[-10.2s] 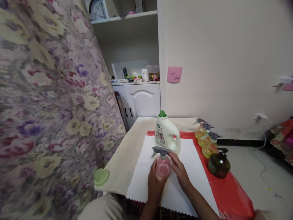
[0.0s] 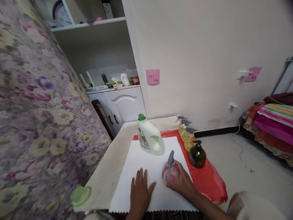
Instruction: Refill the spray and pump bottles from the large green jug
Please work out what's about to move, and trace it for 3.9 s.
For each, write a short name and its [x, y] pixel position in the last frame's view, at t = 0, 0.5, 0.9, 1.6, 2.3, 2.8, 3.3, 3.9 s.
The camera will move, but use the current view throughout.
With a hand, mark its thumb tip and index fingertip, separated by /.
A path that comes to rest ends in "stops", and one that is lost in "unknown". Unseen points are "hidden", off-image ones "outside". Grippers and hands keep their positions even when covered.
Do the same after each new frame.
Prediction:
pink spray bottle with gray trigger: [171, 171] [195, 170] [208, 169] [205, 170] stops
left hand: [152, 181]/[146, 170] [148, 177]/[141, 166] stops
right hand: [171, 183]/[172, 161] [190, 178]/[198, 161] [201, 173]/[214, 162] [198, 177]/[212, 163] [197, 176]/[212, 164] [200, 177]/[213, 163] [200, 176]/[211, 163] [199, 177]/[210, 162]

